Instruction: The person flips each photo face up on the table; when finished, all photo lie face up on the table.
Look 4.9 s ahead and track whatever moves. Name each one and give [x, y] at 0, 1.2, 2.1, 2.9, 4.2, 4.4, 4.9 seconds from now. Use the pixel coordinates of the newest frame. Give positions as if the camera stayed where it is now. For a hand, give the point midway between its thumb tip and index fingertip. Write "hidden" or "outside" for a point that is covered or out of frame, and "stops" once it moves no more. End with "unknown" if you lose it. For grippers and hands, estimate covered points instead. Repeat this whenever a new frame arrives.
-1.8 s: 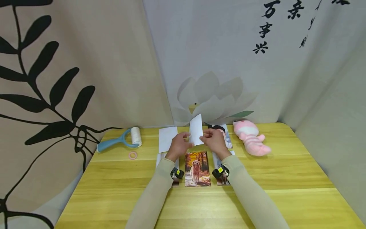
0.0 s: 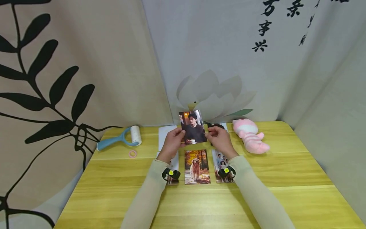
photo of young man in cafe: [193, 127] [195, 134] stops
left hand: [183, 131] [184, 138] [184, 139] [175, 137] [159, 140] stops
right hand: [203, 132] [202, 137] [200, 141] [190, 139] [171, 142] [171, 141] [171, 138]

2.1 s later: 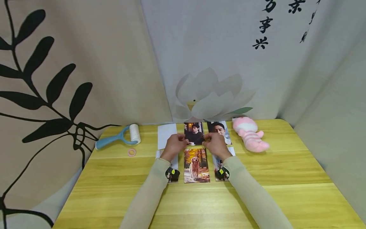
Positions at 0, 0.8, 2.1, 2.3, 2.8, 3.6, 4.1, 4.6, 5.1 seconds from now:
golden retriever photo: [167, 135] [167, 135] [166, 135] [166, 134] [166, 134] [173, 125] [174, 125] [171, 126] [172, 128]
left hand: [184, 137] [174, 135] [159, 139] [159, 139] [161, 140] [169, 128] [166, 131] [163, 130] [162, 131]
right hand: [199, 140] [189, 138] [170, 141] [170, 139] [171, 136] [170, 132] [165, 140] [178, 129] [180, 134]

